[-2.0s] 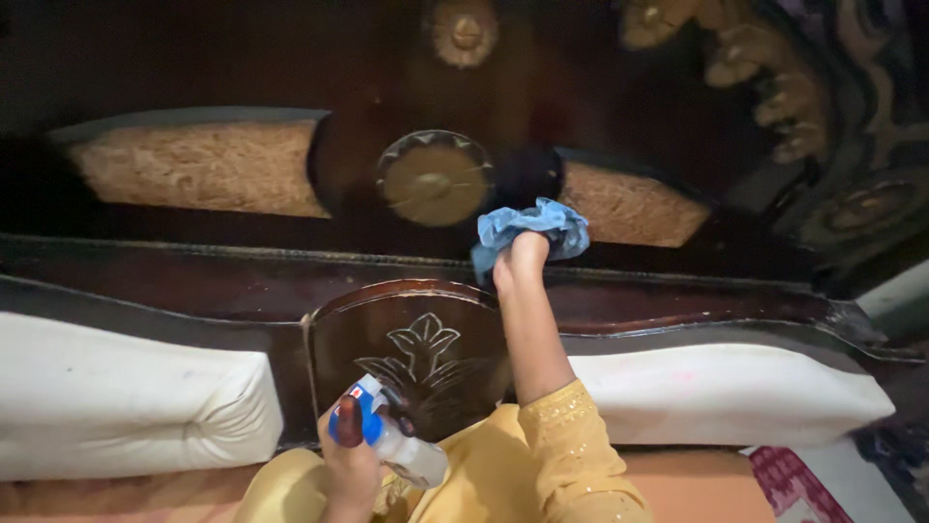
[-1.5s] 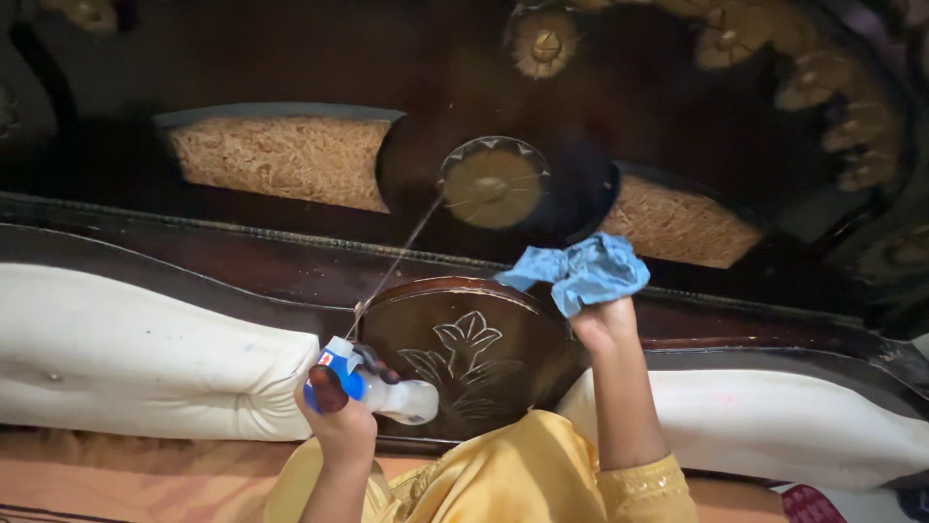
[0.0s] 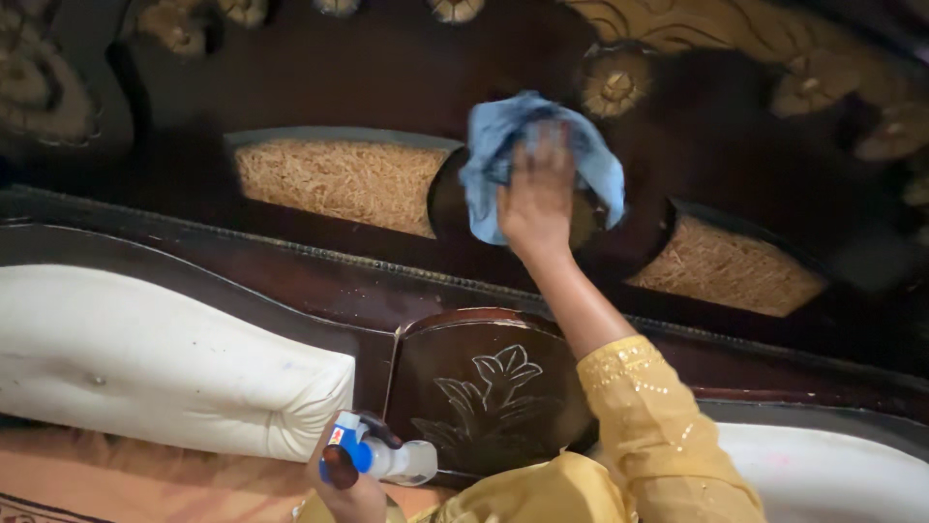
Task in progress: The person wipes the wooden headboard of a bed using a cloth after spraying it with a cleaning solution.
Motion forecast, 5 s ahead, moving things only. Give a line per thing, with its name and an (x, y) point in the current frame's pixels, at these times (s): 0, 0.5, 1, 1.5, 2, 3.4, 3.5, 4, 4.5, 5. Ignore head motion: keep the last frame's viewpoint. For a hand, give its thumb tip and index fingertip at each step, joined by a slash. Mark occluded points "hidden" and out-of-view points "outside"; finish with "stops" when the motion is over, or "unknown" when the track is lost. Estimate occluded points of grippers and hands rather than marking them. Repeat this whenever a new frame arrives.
light blue cloth: (539, 160) (504, 85) (452, 138) (534, 141) (437, 209) (570, 243) (574, 233) (532, 214) (557, 235) (565, 207)
spray bottle with blue trigger head: (374, 456) (393, 459) (388, 461) (400, 451) (391, 459) (414, 466) (416, 466) (420, 466) (415, 404) (427, 342)
left hand: (318, 449)/(372, 423) (335, 439)/(385, 417) (342, 445)/(392, 422) (357, 444)/(404, 422) (346, 459)/(388, 423) (368, 462)/(415, 435) (370, 463)/(414, 432) (378, 459)/(420, 433) (343, 378)/(402, 362) (358, 277)/(413, 289)
right hand: (496, 185)/(525, 138) (451, 89)/(514, 46) (451, 170)/(434, 138) (514, 182)/(526, 123) (441, 241)/(429, 207) (568, 251)/(607, 228) (563, 250)/(614, 217) (496, 248)/(490, 204) (537, 264)/(555, 211) (512, 216)/(566, 179)

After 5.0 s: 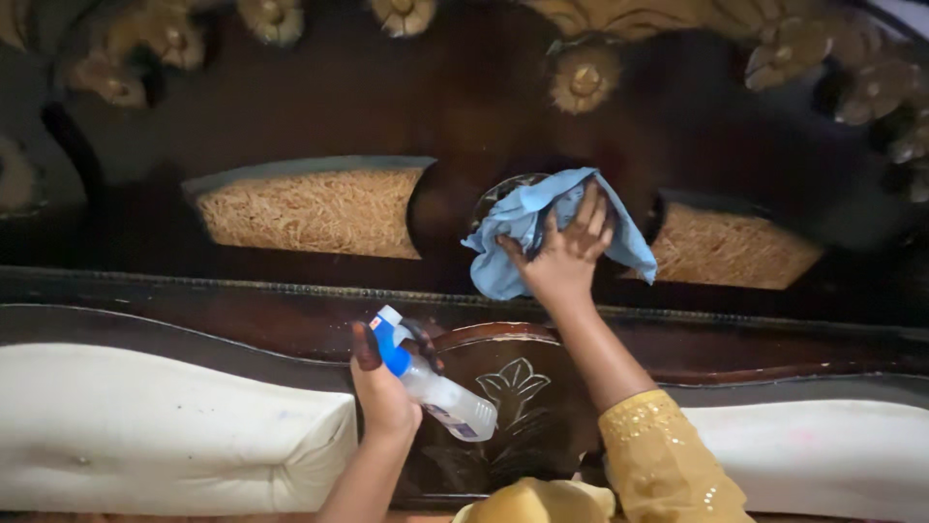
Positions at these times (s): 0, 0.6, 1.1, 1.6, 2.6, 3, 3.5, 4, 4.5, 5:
light blue cloth: (553, 230) (476, 150) (541, 188) (592, 170) (388, 62) (333, 144) (314, 119) (369, 79) (396, 157) outside
spray bottle with blue trigger head: (428, 384) (370, 367) (265, 286) (137, 296) outside (3, 364) (3, 378) outside outside (22, 390)
left hand: (352, 326)/(409, 330) (307, 311)/(360, 316) (250, 214)/(307, 235) (85, 219)/(190, 244) outside/(47, 318) outside/(76, 309) outside/(76, 320) outside/(73, 326) outside/(69, 330) outside/(89, 330)
right hand: (501, 243)/(551, 201) (452, 203)/(433, 130) (519, 206)/(529, 184) (537, 201)/(577, 164) (345, 44)/(462, 27) (295, 165)/(331, 111) (297, 154)/(322, 78) (360, 53)/(428, 33) (397, 180)/(400, 110) outside

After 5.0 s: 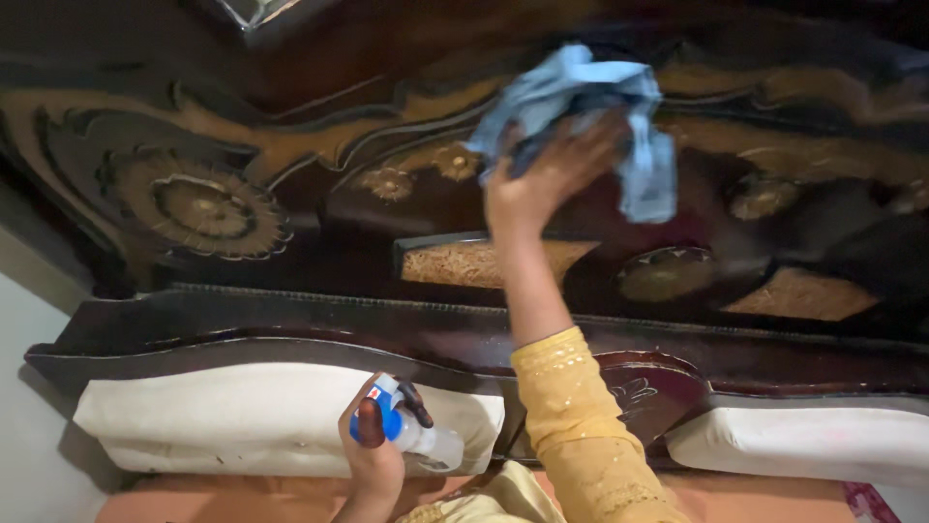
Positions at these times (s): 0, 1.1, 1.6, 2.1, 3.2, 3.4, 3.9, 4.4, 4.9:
light blue cloth: (581, 123) (742, 114) (598, 154) (737, 194) (753, 114) (636, 109) (491, 148) (693, 136) (518, 152)
spray bottle with blue trigger head: (405, 427) (418, 428) (404, 433) (394, 387) (409, 419) (407, 419) (401, 423) (397, 423) (391, 418)
left hand: (362, 404)/(402, 381) (372, 400)/(407, 379) (356, 396)/(391, 375) (329, 403)/(384, 353) (361, 444)/(412, 385) (362, 434)/(406, 385) (353, 433)/(401, 388) (353, 430)/(399, 391) (335, 423)/(392, 383)
right hand: (510, 130)/(578, 110) (675, 121)/(783, 122) (535, 179)/(573, 129) (687, 194)/(748, 155) (690, 110)/(797, 99) (557, 115)/(654, 88) (462, 181)/(473, 120) (636, 152)/(681, 115) (454, 172)/(498, 125)

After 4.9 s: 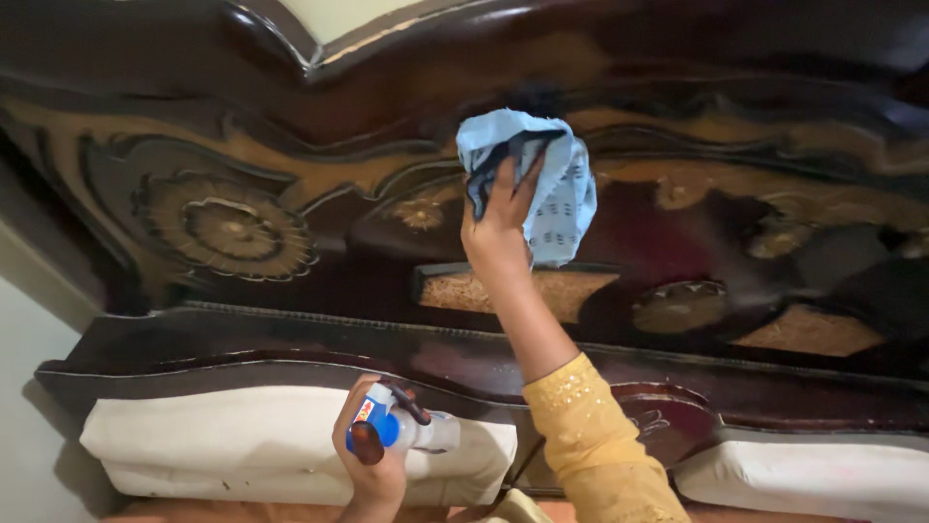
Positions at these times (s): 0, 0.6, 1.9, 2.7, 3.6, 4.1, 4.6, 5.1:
light blue cloth: (528, 177) (360, 216) (496, 290) (447, 281) (540, 352) (587, 289) (470, 272) (577, 290)
spray bottle with blue trigger head: (402, 427) (363, 421) (394, 390) (402, 386) (410, 404) (409, 402) (384, 405) (400, 409)
left hand: (351, 429)/(402, 394) (308, 428)/(358, 384) (330, 357)/(372, 349) (347, 339)/(390, 339) (357, 358)/(389, 353) (357, 358)/(386, 350) (325, 366)/(363, 355) (338, 369)/(380, 370)
right hand: (466, 193)/(511, 151) (350, 238)/(315, 211) (485, 313)/(493, 275) (433, 307)/(431, 272) (573, 344)/(591, 313) (548, 277)/(595, 269) (447, 289)/(431, 277) (533, 287)/(573, 274)

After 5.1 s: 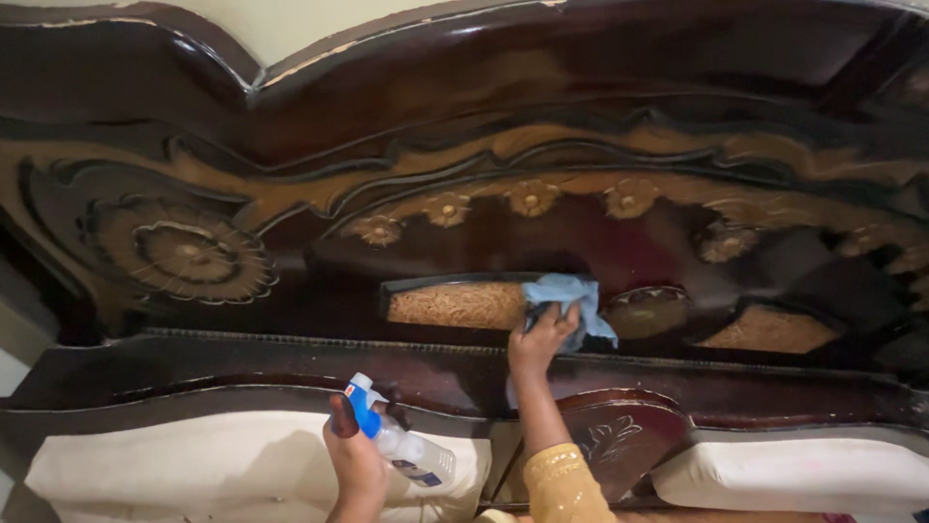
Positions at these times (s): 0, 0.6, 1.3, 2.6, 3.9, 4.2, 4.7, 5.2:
light blue cloth: (565, 309) (536, 324) (490, 230) (329, 216) (303, 248) (325, 209) (211, 198) (255, 223)
spray bottle with blue trigger head: (395, 439) (339, 419) (277, 445) (283, 459) (270, 477) (267, 472) (257, 469) (204, 495)
left hand: (331, 400)/(374, 400) (266, 419)/(318, 399) (180, 462)/(255, 412) (184, 464)/(265, 422) (166, 482)/(249, 435) (164, 475)/(251, 432) (145, 490)/(229, 430) (90, 491)/(184, 446)
right hand: (522, 310)/(559, 294) (522, 342)/(550, 320) (463, 235)/(502, 203) (308, 226)/(291, 201) (302, 245)/(276, 219) (328, 240)/(330, 175) (221, 227)/(188, 170) (270, 237)/(243, 197)

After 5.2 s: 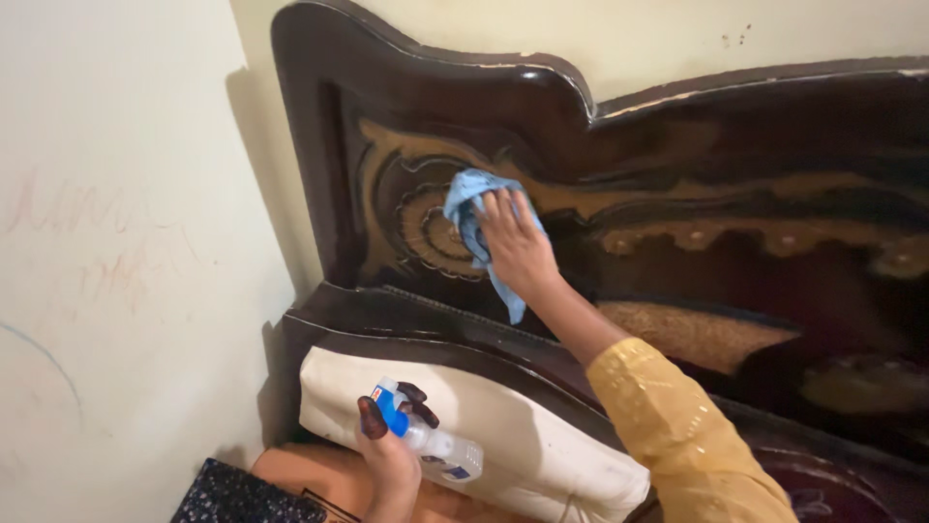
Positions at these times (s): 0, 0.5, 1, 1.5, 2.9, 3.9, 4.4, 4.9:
light blue cloth: (488, 225) (480, 231) (465, 213) (463, 225) (400, 150) (476, 221) (422, 198) (465, 195)
spray bottle with blue trigger head: (421, 434) (404, 432) (335, 365) (320, 337) (305, 321) (319, 322) (313, 320) (306, 327)
left hand: (358, 401)/(408, 391) (340, 403)/(397, 395) (277, 373)/(313, 349) (271, 326)/(293, 310) (268, 283)/(319, 298) (280, 285)/(328, 301) (265, 284)/(323, 293) (264, 290)/(321, 307)
right hand: (496, 239)/(485, 202) (488, 236)/(467, 199) (477, 217)/(456, 189) (464, 236)/(465, 213) (389, 160)/(423, 123) (476, 240)/(480, 204) (425, 226)/(418, 187) (437, 195)/(491, 170)

